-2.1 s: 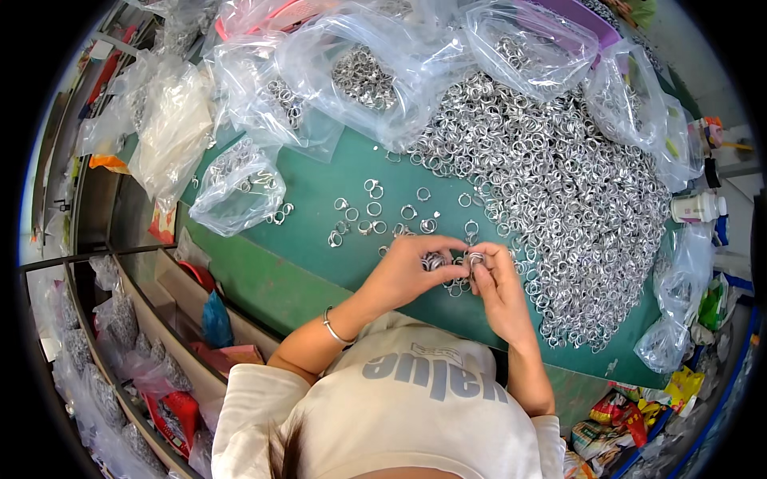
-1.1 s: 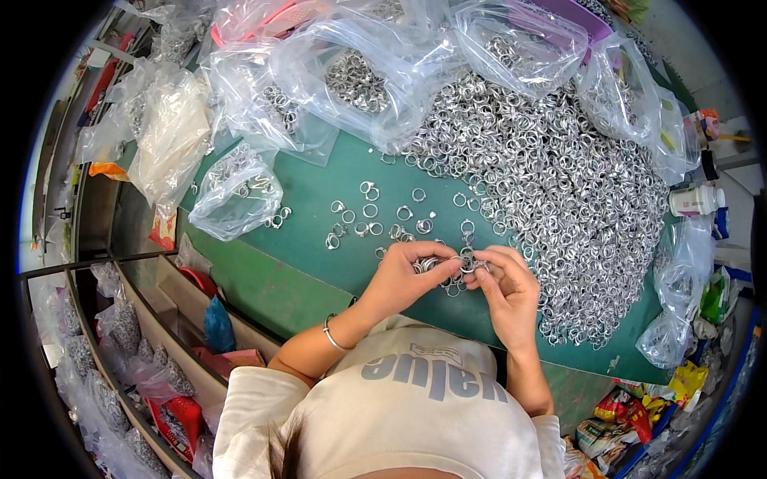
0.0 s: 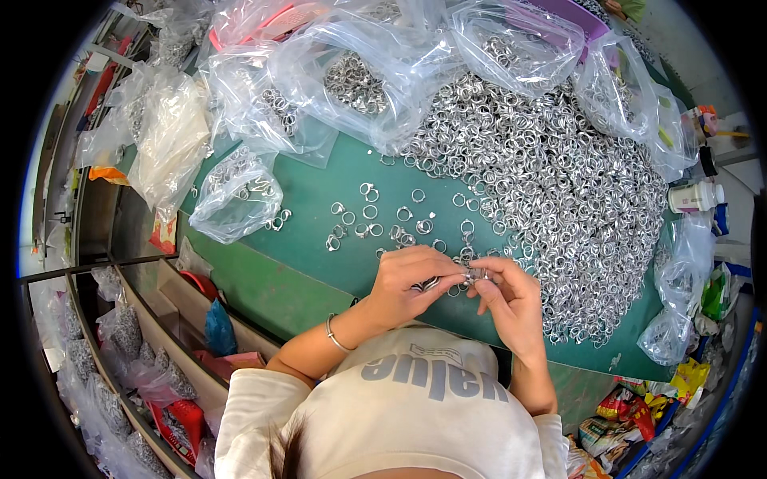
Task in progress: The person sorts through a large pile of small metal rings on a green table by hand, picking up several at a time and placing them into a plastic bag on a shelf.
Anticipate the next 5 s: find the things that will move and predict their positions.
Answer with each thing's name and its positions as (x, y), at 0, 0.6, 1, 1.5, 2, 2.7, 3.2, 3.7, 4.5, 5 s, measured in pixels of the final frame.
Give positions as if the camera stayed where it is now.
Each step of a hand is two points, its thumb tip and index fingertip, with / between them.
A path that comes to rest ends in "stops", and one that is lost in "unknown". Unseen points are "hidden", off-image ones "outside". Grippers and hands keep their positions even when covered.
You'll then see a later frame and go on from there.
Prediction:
handful of silver rings: (425, 284) (417, 264) (419, 260) (425, 279) (416, 273) (387, 255) hidden hidden hidden hidden
silver ring: hidden (452, 260) (455, 256) (460, 263) (458, 278) (501, 287) hidden hidden hidden hidden
left hand: (456, 278)/(459, 271) (442, 258)/(450, 256) (443, 256)/(453, 252) (440, 262)/(449, 252) (441, 278)/(445, 274) (403, 252)/(405, 245) (438, 293)/(450, 281) (427, 281)/(433, 272) (402, 243)/(403, 238) (415, 269)/(418, 259)
right hand: (476, 277)/(469, 273) (483, 262)/(481, 258) (456, 269)/(455, 260) (463, 271)/(461, 269) (460, 287)/(464, 278) (495, 289)/(489, 278) (490, 283)/(506, 261) (475, 284)/(483, 270) (464, 270)/(471, 268) (508, 295)/(518, 286)

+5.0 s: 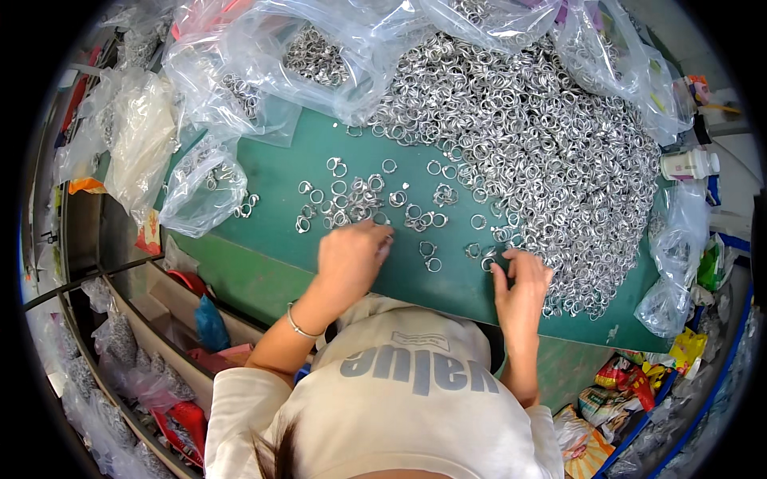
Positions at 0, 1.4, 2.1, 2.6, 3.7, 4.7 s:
handful of silver rings: hidden (428, 298) (402, 319) (394, 305) (378, 322) hidden
left hand: (392, 246)/(395, 235) (442, 257)/(464, 278) (421, 297)/(436, 311) (412, 315)/(423, 318) (397, 305)/(398, 322) (402, 280)/(412, 271)
right hand: (495, 268)/(505, 258) (449, 294)/(449, 276) (388, 243)/(381, 220) (384, 251)/(375, 236) (405, 235)/(431, 198) (400, 200)/(427, 154)

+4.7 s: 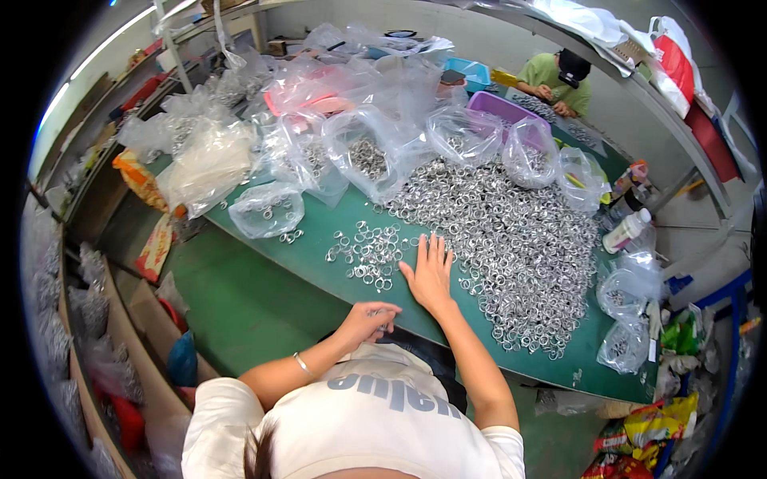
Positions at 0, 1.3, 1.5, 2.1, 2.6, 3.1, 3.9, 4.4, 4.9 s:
handful of silver rings: hidden hidden hidden (401, 290) (405, 302) (415, 287) (408, 298) (404, 317) (398, 304)
left hand: (392, 314)/(399, 312) (374, 255)/(377, 248) (394, 262)/(398, 254) (418, 291)/(424, 294) (421, 302)/(422, 297) (429, 290)/(424, 294) (415, 286)/(429, 301) (422, 312)/(418, 325) (411, 303)/(416, 294)
right hand: (398, 265)/(421, 236) (434, 298)/(438, 282) (455, 282)/(460, 270) (450, 276)/(452, 268) (463, 276)/(463, 271) (459, 284)/(472, 268) (440, 303)/(444, 278) (448, 303)/(451, 286) (463, 289)/(462, 280)

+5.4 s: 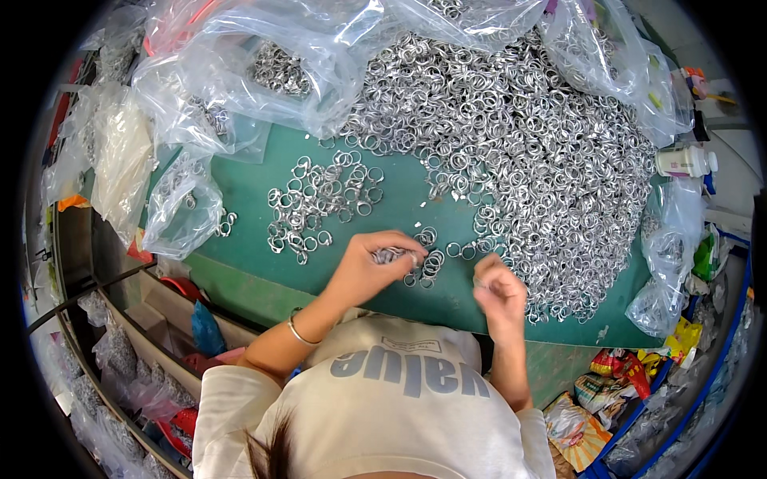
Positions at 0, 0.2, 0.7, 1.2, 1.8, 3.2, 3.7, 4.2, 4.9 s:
handful of silver rings: (388, 255) (384, 278) (402, 311) (400, 323) (406, 321) (326, 248) (201, 100) hidden hidden
small bunch of silver rings: (483, 285) (500, 285) (480, 279) (469, 283) (464, 280) hidden hidden hidden hidden
left hand: (413, 262)/(419, 252) (408, 276)/(418, 274) (412, 328)/(421, 328) (406, 345)/(420, 344) (408, 344)/(434, 326) (315, 211)/(331, 212) (178, 99)/(184, 91) (272, 151)/(263, 120) (381, 233)/(396, 202)
right hand: (473, 286)/(481, 286) (494, 270)/(499, 277) (451, 263)/(456, 256) (448, 272)/(446, 260) (505, 259)/(486, 283) (480, 244)/(464, 258) (447, 261)/(435, 265) (470, 263)/(482, 240) (435, 263)/(435, 237)

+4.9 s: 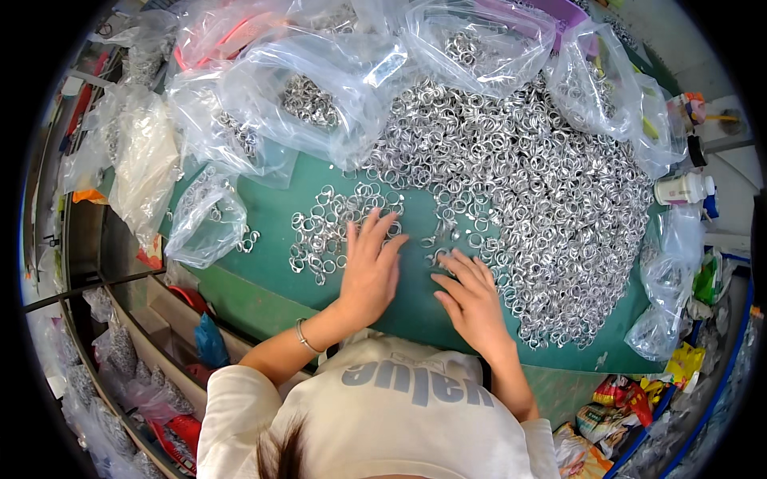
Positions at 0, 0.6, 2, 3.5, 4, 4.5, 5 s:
few silver rings: hidden hidden hidden hidden (504, 241) (477, 222) (489, 236)
left hand: (394, 260)/(410, 232) (410, 258)/(420, 245) (436, 268)/(451, 261) (434, 223)/(450, 203) (440, 216)/(454, 202) (428, 231)/(429, 226) (423, 261)/(432, 241)
right hand: (443, 290)/(444, 266) (475, 262)/(478, 252) (582, 33)/(574, 26) (468, 223)/(476, 221) (517, 230)/(511, 220) (470, 220)/(477, 220) (471, 218)/(479, 221)

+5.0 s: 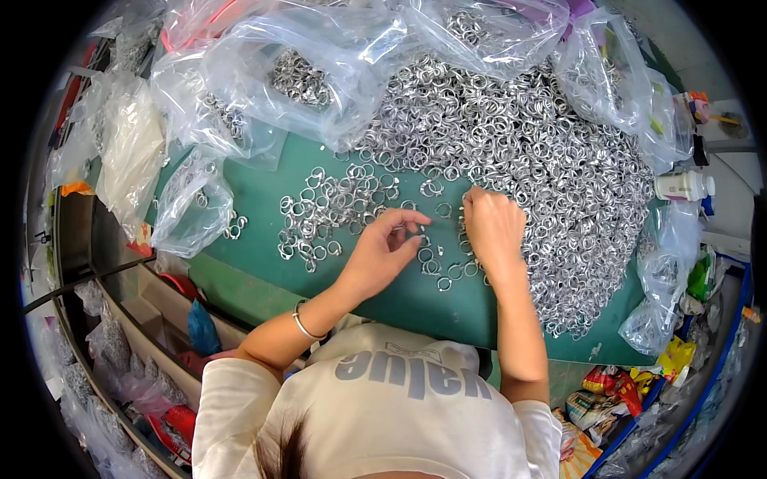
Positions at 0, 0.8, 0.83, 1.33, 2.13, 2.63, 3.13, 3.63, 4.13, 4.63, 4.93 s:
few silver rings: (487, 223) (508, 249) (500, 247) (501, 248) (503, 251) (478, 242) (512, 260) (444, 272) (469, 269) (493, 287) (495, 287)
left hand: (418, 248)/(427, 227) (426, 244)/(427, 231) (428, 241)/(428, 229) (422, 228)/(423, 244) (423, 271)/(428, 265) (423, 274)/(427, 259) (410, 272)/(411, 268) (393, 258)/(394, 261) (393, 275)/(393, 263) (401, 269)/(409, 259) (443, 289)/(446, 269)
right hand: (468, 203)/(476, 207) (482, 237)/(484, 237) (478, 242)/(481, 238) (473, 244)/(484, 238) (476, 244)/(474, 245) (472, 242)/(477, 234) (526, 244)/(512, 240) (436, 267)/(440, 256) (448, 262)/(448, 255) (478, 276)/(487, 270) (483, 273)/(487, 267)

